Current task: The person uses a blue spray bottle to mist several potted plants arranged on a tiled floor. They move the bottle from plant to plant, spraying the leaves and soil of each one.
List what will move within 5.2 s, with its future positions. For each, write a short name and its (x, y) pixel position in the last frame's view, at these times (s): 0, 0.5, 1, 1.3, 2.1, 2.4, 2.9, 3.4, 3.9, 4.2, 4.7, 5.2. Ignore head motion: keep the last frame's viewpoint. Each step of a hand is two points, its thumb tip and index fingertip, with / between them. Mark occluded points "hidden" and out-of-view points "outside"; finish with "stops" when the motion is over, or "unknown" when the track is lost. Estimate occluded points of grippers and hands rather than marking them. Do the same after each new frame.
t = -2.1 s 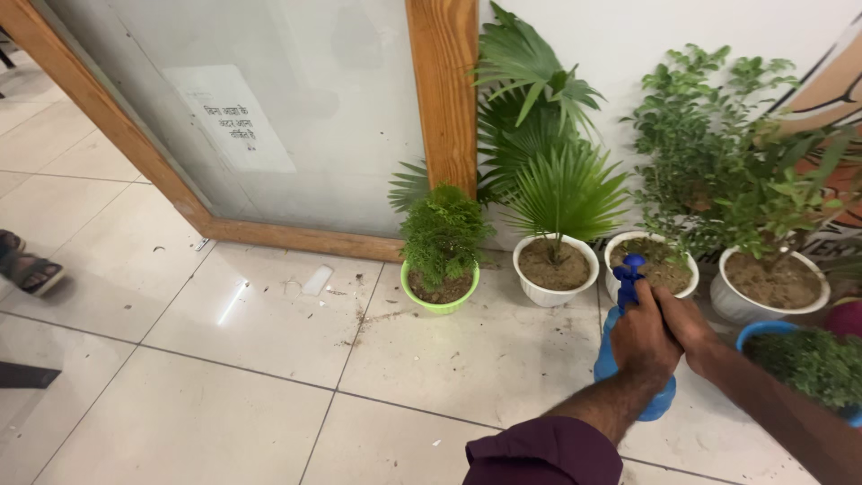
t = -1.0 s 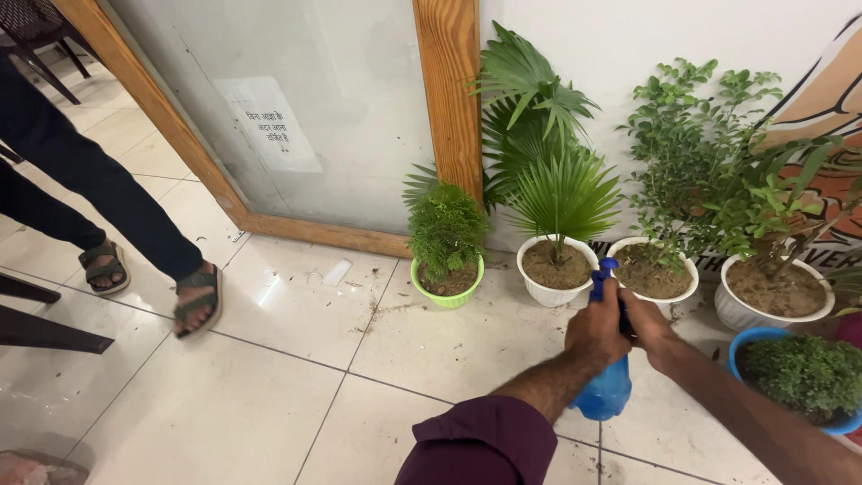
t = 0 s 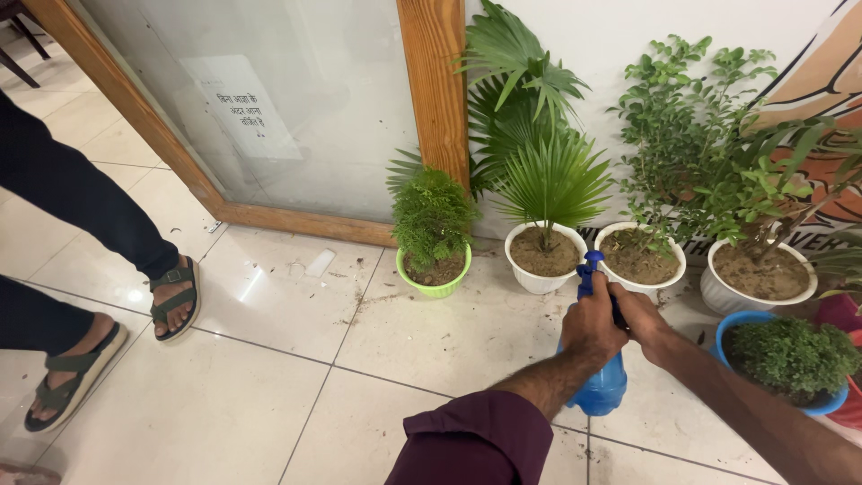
blue spray bottle: (595, 344) (597, 344) (595, 339) (596, 338) (608, 341) (622, 343) (634, 350) (653, 354) (630, 346) (631, 347) (646, 352) (651, 346)
left hand: (624, 333)/(599, 285) (626, 335)/(601, 282) (626, 334)/(600, 280) (626, 334)/(606, 277) (629, 329)/(613, 282) (651, 327)/(634, 275) (677, 288)/(651, 310) (692, 286)/(665, 310) (666, 286)/(641, 306) (669, 287)/(656, 304) (696, 291)/(671, 316) (704, 293)/(674, 318)
right hand: (613, 287)/(602, 297) (615, 284)/(606, 288) (616, 284)/(606, 288) (618, 283)/(604, 291) (617, 289)/(599, 300) (640, 282)/(625, 296) (687, 296)/(658, 305) (687, 297)/(662, 309) (661, 297)/(641, 303) (656, 299)/(635, 303) (683, 288)/(647, 306) (689, 304)/(659, 309)

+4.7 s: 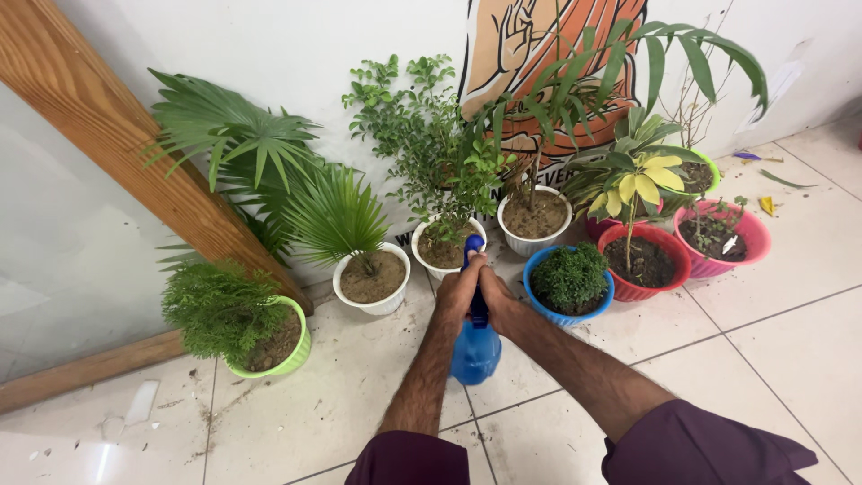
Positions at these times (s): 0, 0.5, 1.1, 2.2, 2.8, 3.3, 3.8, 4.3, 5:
blue spray bottle: (475, 321) (477, 313) (483, 308) (501, 309) (498, 314) (499, 312) (494, 319) (494, 331) (493, 344)
left hand: (480, 256)/(480, 280) (487, 253)/(483, 281) (488, 257)/(491, 275) (516, 259)/(519, 279) (512, 258)/(512, 283) (512, 257)/(513, 282) (507, 263)/(514, 279) (509, 268)/(513, 289) (507, 286)/(507, 305)
right hand: (476, 255)/(462, 281) (487, 264)/(472, 278) (489, 267)/(475, 267) (518, 265)/(508, 272) (517, 266)/(502, 278) (516, 263)/(504, 275) (508, 267)/(503, 283) (509, 278)/(502, 289) (504, 295)/(495, 306)

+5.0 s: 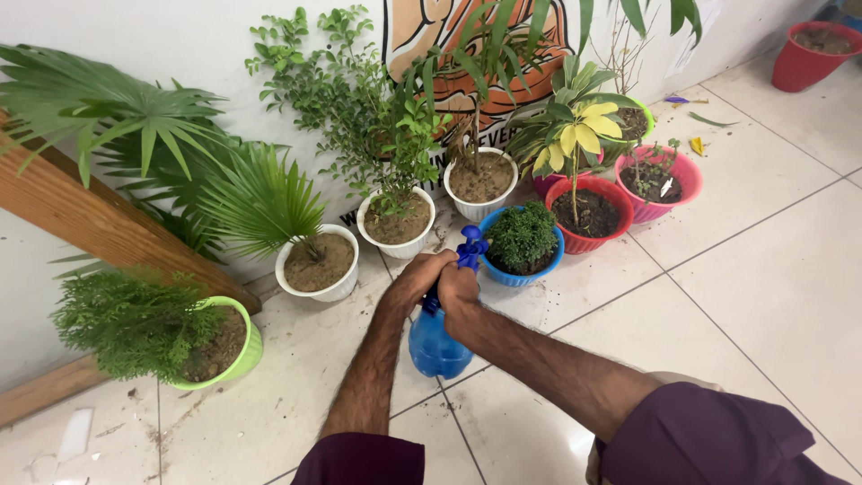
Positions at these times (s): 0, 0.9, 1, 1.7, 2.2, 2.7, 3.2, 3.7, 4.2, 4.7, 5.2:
blue spray bottle: (447, 313) (453, 315) (455, 314) (458, 319) (460, 327) (465, 324) (465, 328) (468, 332) stops
left hand: (454, 252)/(457, 271) (459, 257)/(461, 276) (458, 257)/(458, 277) (455, 253)/(452, 275) (458, 261)/(453, 280) (462, 265)/(461, 283) (466, 271)/(463, 288) (471, 275)/(470, 292) (474, 275)/(468, 291) stops
right hand: (453, 262)/(446, 274) (456, 266)/(449, 281) (456, 265)/(447, 280) (456, 265)/(451, 279) (457, 274)/(450, 291) (461, 277)/(453, 293) (462, 282)/(453, 297) (467, 286)/(461, 303) stops

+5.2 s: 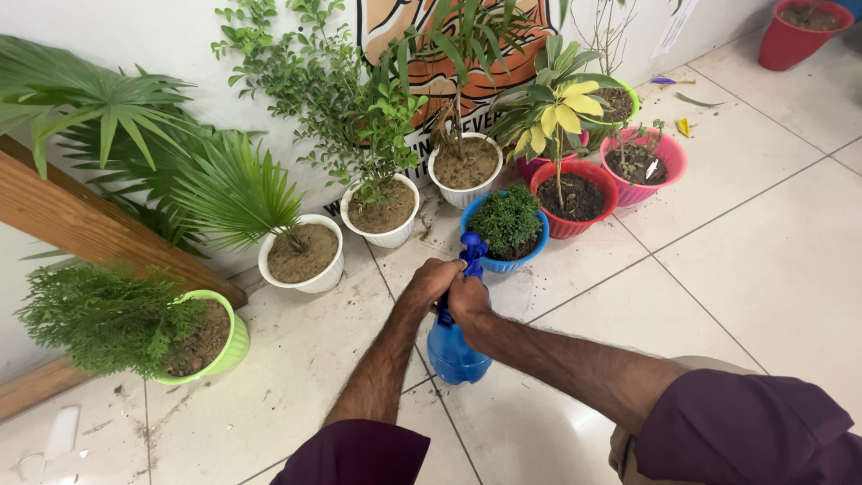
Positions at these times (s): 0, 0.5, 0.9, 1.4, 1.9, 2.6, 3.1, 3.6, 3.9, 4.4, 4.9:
blue spray bottle: (459, 319) (458, 307) (452, 302) (449, 274) (448, 271) (439, 261) (429, 274) (436, 271) (445, 282) (434, 276) (442, 274)
left hand: (463, 263)/(458, 278) (456, 254)/(455, 273) (448, 245)/(447, 264) (434, 213)/(440, 237) (433, 218)/(440, 234) (437, 205)/(453, 220) (424, 215)/(440, 229) (428, 218)/(428, 228) (445, 225)/(444, 231) (443, 220)/(437, 228) (442, 217)/(441, 230)
right hand: (460, 272)/(448, 292) (454, 264)/(446, 281) (448, 257)/(442, 273) (442, 227)/(434, 244) (439, 227)/(435, 237) (446, 209)/(439, 223) (431, 220)/(421, 236) (421, 229)/(418, 237) (436, 225)/(440, 242) stops

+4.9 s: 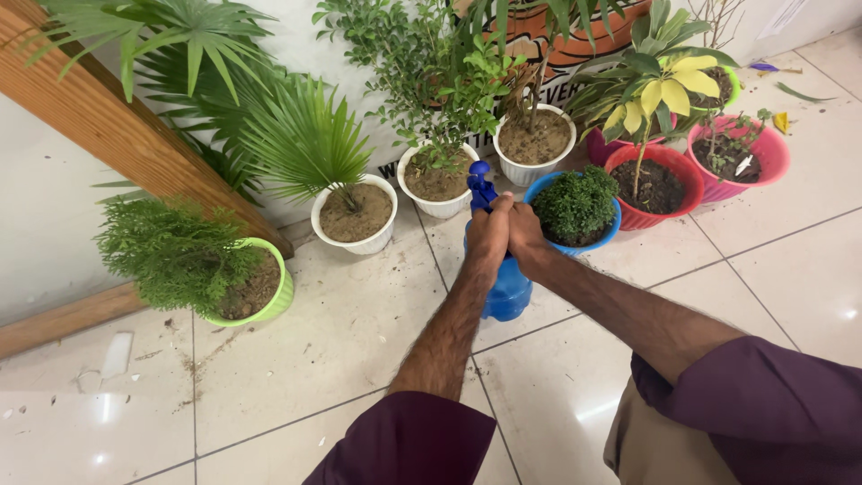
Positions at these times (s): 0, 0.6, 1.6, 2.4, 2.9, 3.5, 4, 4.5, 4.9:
blue spray bottle: (497, 253) (509, 257) (538, 308) (554, 349) (554, 315) (557, 321) (555, 327) (556, 324) (554, 313)
left hand: (508, 195)/(501, 208) (521, 196)/(510, 204) (531, 251)/(543, 274) (579, 329)/(564, 327) (572, 309)/(554, 306) (593, 327)/(574, 328) (594, 336)/(571, 337) (585, 322)/(571, 326) (585, 312)/(566, 310)
right hand: (494, 201)/(493, 221) (508, 194)/(502, 215) (529, 266)/(517, 275) (562, 318)/(551, 343) (561, 318)/(547, 323) (580, 333)/(561, 336) (583, 339)/(563, 343) (582, 333)/(568, 325) (575, 327)/(561, 312)

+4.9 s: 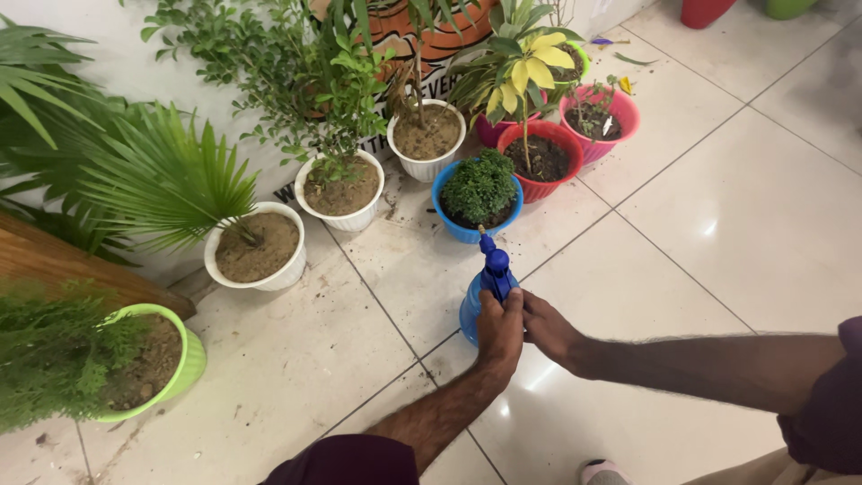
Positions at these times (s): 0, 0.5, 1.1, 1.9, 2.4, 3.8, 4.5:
blue spray bottle: (489, 296) (485, 304) (493, 302) (506, 296) (509, 285) (517, 274) (531, 262)
left hand: (517, 287)/(500, 290) (491, 285)/(492, 294) (534, 302)/(520, 303) (548, 299)/(527, 302) (549, 290)/(528, 292) (552, 276)/(538, 279) (572, 262)/(548, 264)
right hand: (512, 304)/(495, 293) (502, 295)/(486, 312) (519, 305)/(504, 309) (531, 299)/(511, 304) (531, 292)/(512, 298) (538, 287)/(521, 291) (554, 266)/(541, 281)

